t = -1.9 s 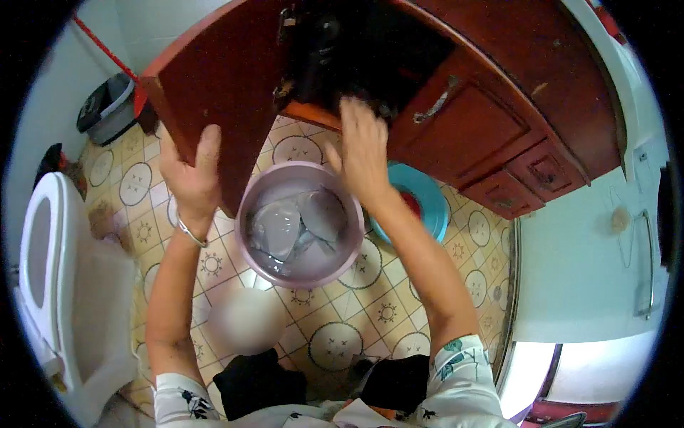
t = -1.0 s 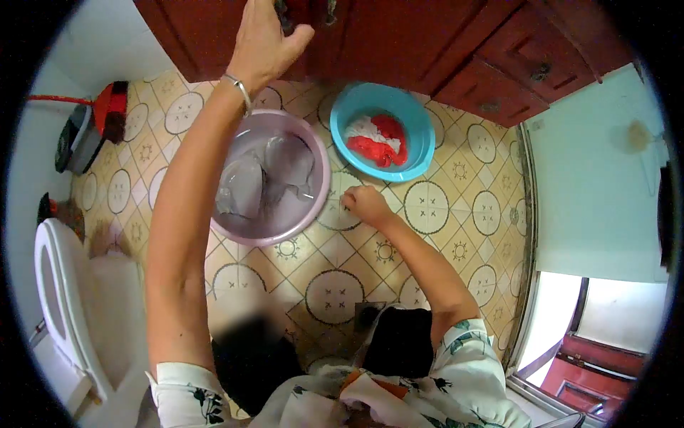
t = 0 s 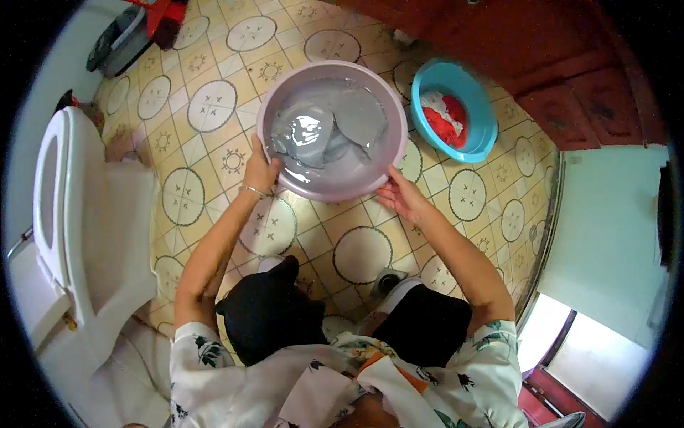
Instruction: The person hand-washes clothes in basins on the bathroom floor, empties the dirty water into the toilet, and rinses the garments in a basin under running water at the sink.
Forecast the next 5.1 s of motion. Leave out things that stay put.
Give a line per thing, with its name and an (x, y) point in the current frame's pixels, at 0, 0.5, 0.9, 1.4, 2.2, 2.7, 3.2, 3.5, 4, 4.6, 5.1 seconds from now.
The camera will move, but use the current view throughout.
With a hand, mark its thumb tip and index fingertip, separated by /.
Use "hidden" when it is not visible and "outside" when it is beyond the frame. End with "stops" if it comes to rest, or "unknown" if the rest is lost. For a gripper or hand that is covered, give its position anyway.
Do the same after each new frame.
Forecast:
pink plastic basin: (331, 131) (330, 149) stops
gray garment: (329, 128) (321, 162) (322, 167) (325, 162) (319, 163) (334, 159) (317, 176) (293, 163) (317, 150) (325, 152) (295, 170)
left hand: (275, 157)/(250, 131) (291, 183)/(276, 143) (316, 187)/(315, 158) (314, 187)/(314, 161) (304, 135)/(325, 148) (334, 151)/(332, 153) (320, 192)/(316, 183) (299, 141)/(310, 151) (314, 141)/(319, 130) (320, 161)/(322, 155) (300, 145)/(309, 152)
right hand: (390, 167)/(376, 178) (334, 153)/(356, 121) (331, 163)/(337, 138) (338, 157)/(339, 137) (283, 183)/(289, 164) (348, 141)/(352, 138) (329, 171)/(337, 164) (300, 169)/(310, 152) (272, 174)/(286, 159) (338, 163)/(355, 136) (317, 166)/(314, 157)

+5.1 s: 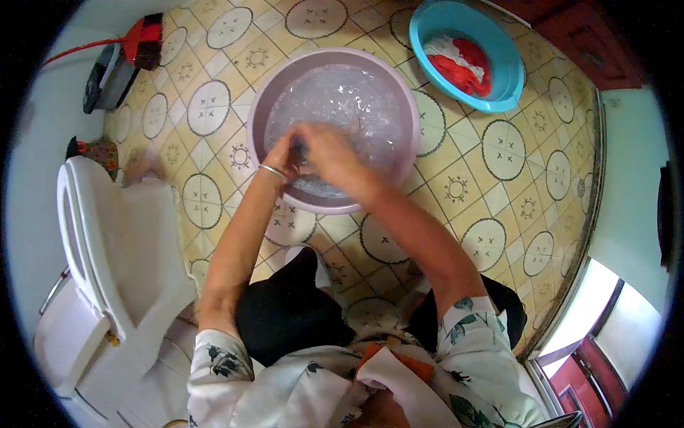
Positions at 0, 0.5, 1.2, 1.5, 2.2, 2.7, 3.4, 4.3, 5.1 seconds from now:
gray garment: (300, 153) (312, 140) (333, 142) (330, 163) (315, 132) (332, 136) (300, 130) (334, 128) (305, 134)
left hand: (296, 128)/(310, 132) (292, 116)/(323, 120) (324, 162)/(318, 156) (330, 150)/(329, 154) (298, 115)/(319, 119) (313, 138)/(311, 130) (284, 120)/(306, 127) (316, 130)/(309, 120) (288, 138)/(313, 134)
right hand: (314, 147)/(310, 137) (252, 177)/(257, 171) (353, 142)/(354, 118) (342, 157)/(341, 147) (250, 160)/(260, 157) (354, 122)/(364, 101) (264, 177)/(262, 153) (353, 119)/(361, 105) (247, 177)/(251, 163)

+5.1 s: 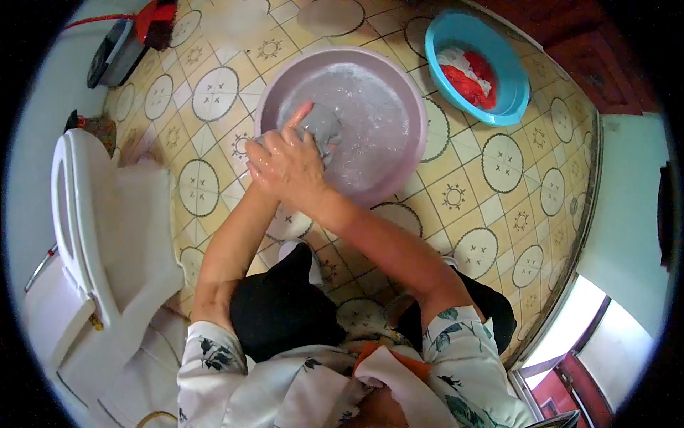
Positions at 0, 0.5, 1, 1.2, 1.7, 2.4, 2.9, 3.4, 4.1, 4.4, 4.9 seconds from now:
pink plastic basin: (341, 128) (341, 128) (339, 127) (343, 126) (308, 78) (278, 37) (281, 46) stops
gray garment: (315, 128) (325, 147) (347, 147) (342, 150) (273, 50) stops
turquoise plastic basin: (477, 67) (477, 67) (477, 67) (477, 67) (477, 67) (477, 67) (464, 82) (403, 155) (397, 169) stops
white cloth: (457, 61) (457, 61) (457, 61) (457, 61) (457, 61) (457, 61) (457, 61) (457, 61) (385, 176) (391, 173) (388, 143)
red cloth: (469, 83) (469, 83) (469, 83) (469, 83) (469, 83) (469, 83) (469, 83) (469, 83) (421, 201) (441, 205) (441, 205)
left hand: (301, 130)/(326, 128) (335, 124)/(344, 128) (336, 160)/(328, 132) (336, 154)/(329, 127) (329, 122)/(322, 102) (271, 99)/(261, 80) (328, 114)/(325, 100) (353, 125)/(348, 122) (366, 197)/(363, 181) (387, 177)/(379, 165) (374, 145)/(366, 129)
right hand: (256, 164)/(261, 150) (309, 103)/(317, 101) (374, 210)/(363, 184) (380, 190)/(367, 184) (329, 138)/(321, 131) (309, 67)/(304, 48) (434, 116)/(434, 108) (346, 197)/(346, 190) (406, 192)/(406, 177) (397, 205)/(400, 178) (405, 146)/(402, 123)

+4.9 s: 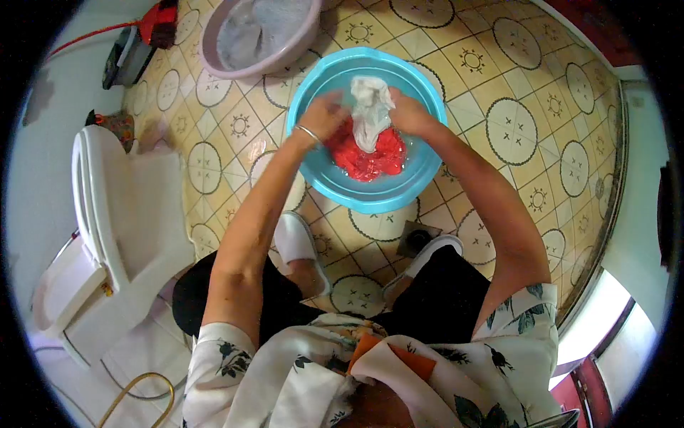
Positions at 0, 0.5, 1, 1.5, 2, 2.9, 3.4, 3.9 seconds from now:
white cloth: (370, 109) (366, 122) (327, 107) (360, 144) (360, 134) (356, 119) (353, 111) (337, 125)
left hand: (350, 111)/(344, 97) (364, 137)/(350, 136) (329, 101)/(352, 103) (360, 129)/(348, 132) (348, 117)/(339, 117) (332, 99)/(353, 102) (311, 99)/(334, 113) (328, 116)/(339, 103)
right hand: (389, 112)/(387, 89) (381, 116)/(385, 102) (281, 155)/(299, 142) (380, 128)/(383, 121) (382, 135)/(386, 139) (302, 130)/(306, 126) (377, 114)/(386, 104) (277, 177)/(284, 165)

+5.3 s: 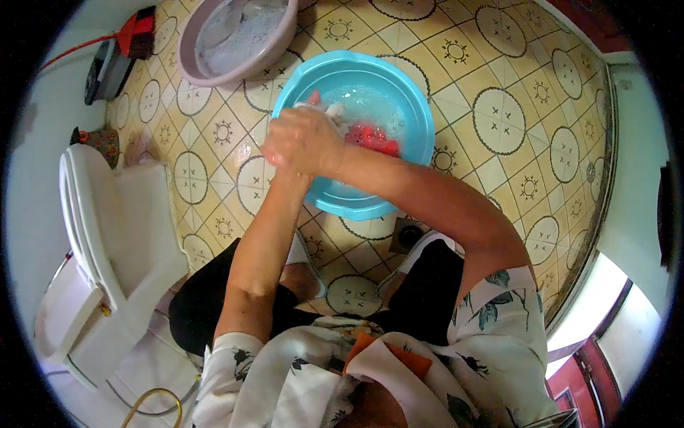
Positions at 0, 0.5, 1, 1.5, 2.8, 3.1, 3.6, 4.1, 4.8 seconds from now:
white cloth: (330, 114) (338, 102) (303, 131) (347, 128) (315, 112) (316, 132) (354, 145) (351, 174) (314, 138)
left hand: (322, 112)/(323, 103) (296, 101)/(313, 110) (302, 102)/(327, 103) (341, 114)/(341, 122) (298, 109)/(318, 118) (304, 111)/(330, 111) (339, 118)/(344, 122) (347, 160)/(334, 165) (298, 110)/(330, 114)
right hand: (272, 160)/(277, 153) (363, 112)/(369, 102) (261, 191)/(259, 178) (349, 99)/(358, 98) (312, 128)/(311, 114) (267, 188)/(273, 168) (370, 127)/(374, 125) (367, 165)/(373, 164) (267, 190)/(276, 175)

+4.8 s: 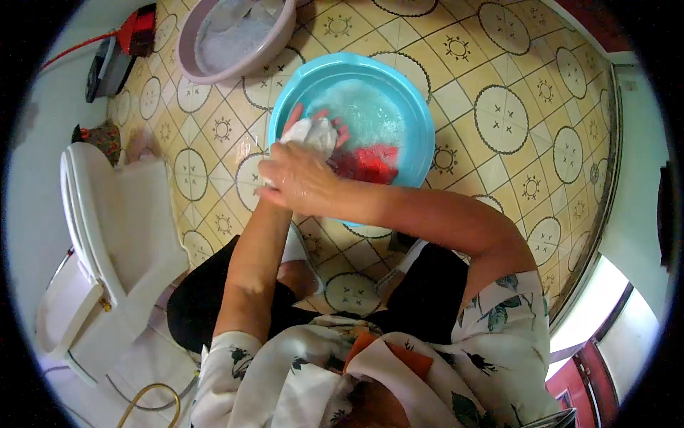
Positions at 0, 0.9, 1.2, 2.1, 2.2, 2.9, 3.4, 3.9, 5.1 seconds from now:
white cloth: (311, 136) (319, 121) (319, 137) (316, 123) (292, 129) (337, 126) (314, 128) (335, 150) (333, 136)
left hand: (296, 107)/(327, 111) (294, 107)/(328, 117) (308, 109)/(342, 113) (294, 109)/(326, 116) (292, 109)/(325, 111) (319, 110)/(335, 109) (309, 135)/(334, 123) (329, 111)/(346, 107) (334, 111)/(347, 107)
right hand: (262, 188)/(272, 173) (312, 139)/(317, 127) (259, 200)/(267, 182) (305, 137)/(310, 128) (273, 169)/(284, 155) (353, 103)/(357, 104) (283, 171)/(291, 159) (305, 117)/(309, 111) (324, 104)/(324, 100)

